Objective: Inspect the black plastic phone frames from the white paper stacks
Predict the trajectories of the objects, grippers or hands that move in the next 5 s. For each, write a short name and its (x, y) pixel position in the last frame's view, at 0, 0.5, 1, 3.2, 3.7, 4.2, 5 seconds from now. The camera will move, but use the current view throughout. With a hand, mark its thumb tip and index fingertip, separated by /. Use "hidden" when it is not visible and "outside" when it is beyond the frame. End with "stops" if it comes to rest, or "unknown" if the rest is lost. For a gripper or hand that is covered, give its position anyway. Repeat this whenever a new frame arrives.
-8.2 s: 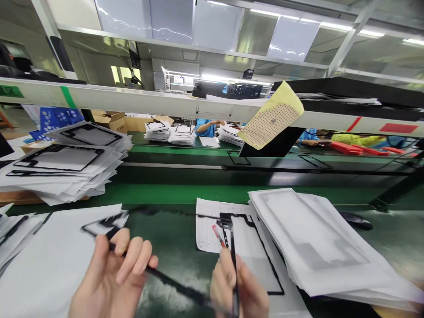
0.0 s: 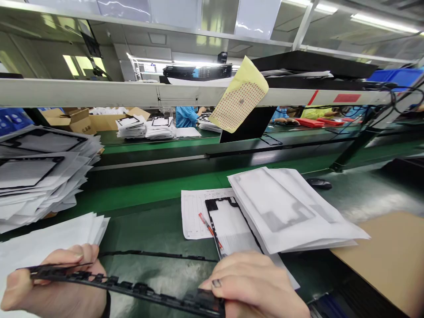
black plastic frame: (129, 278) (116, 290) (161, 252) (116, 245) (108, 252) (118, 247) (172, 218)
right hand: outside/(210, 290) outside/(205, 298) (209, 214)/(199, 238) (199, 237)/(189, 243) (204, 234)/(197, 250) (189, 267)/(186, 271) (198, 219)/(197, 213)

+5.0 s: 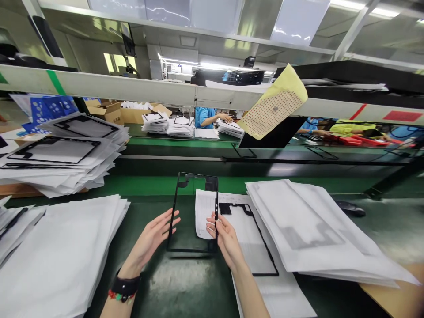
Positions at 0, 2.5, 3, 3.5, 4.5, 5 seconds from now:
black plastic frame: (193, 214) hidden (61, 239) stops
white foam sleeve: (303, 223) (296, 219) (181, 240) (220, 282) (185, 243) (141, 243)
black plastic frame: hidden hidden hidden (263, 305) (213, 263) (216, 258)
right hand: (215, 220)/(213, 214) (316, 221)/(318, 227) (240, 236)/(236, 243) (211, 240)/(209, 244) (215, 252)/(203, 253) unknown

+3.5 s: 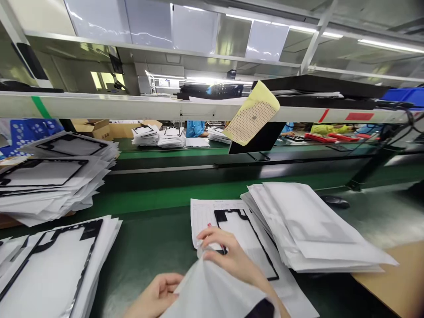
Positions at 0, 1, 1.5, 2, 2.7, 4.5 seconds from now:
white foam sleeve: (215, 292) (180, 256) (128, 261) (38, 271) stops
black plastic frame: (261, 309) (209, 273) (211, 267) (213, 259) (213, 268) (160, 259)
left hand: (181, 284)/(179, 277) (151, 258)/(144, 253) unknown
right hand: (205, 249)/(204, 253) (210, 261)/(200, 265) unknown

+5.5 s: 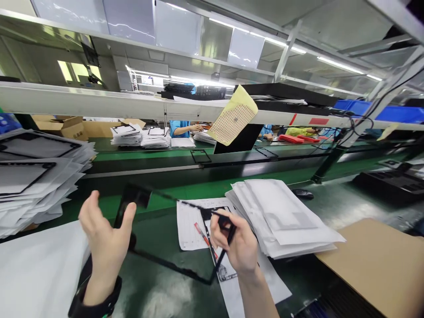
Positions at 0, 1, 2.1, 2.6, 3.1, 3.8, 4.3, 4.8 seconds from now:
black plastic frame: (176, 231) (179, 232) (141, 238) (146, 243) (161, 242) (192, 256) (174, 231) (172, 237)
left hand: (132, 204)/(106, 192) (129, 243)/(118, 244) (58, 244)/(106, 219) (102, 257)/(126, 217) (104, 222)/(110, 260) unknown

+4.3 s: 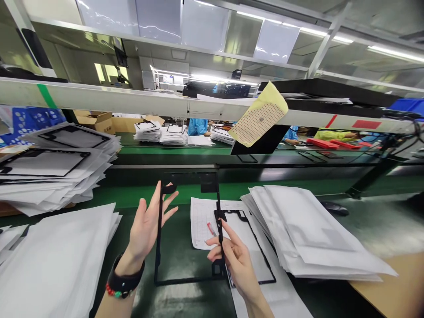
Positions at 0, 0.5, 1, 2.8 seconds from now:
black plastic frame: (190, 230) (188, 235) (195, 237) (233, 270)
left hand: (141, 194)/(162, 180) (146, 191)/(170, 191) (153, 238)/(149, 254) (208, 306)/(179, 317)
right hand: (224, 238)/(219, 218) (219, 230)/(215, 216) (223, 238)/(220, 232) (215, 250)/(208, 249)

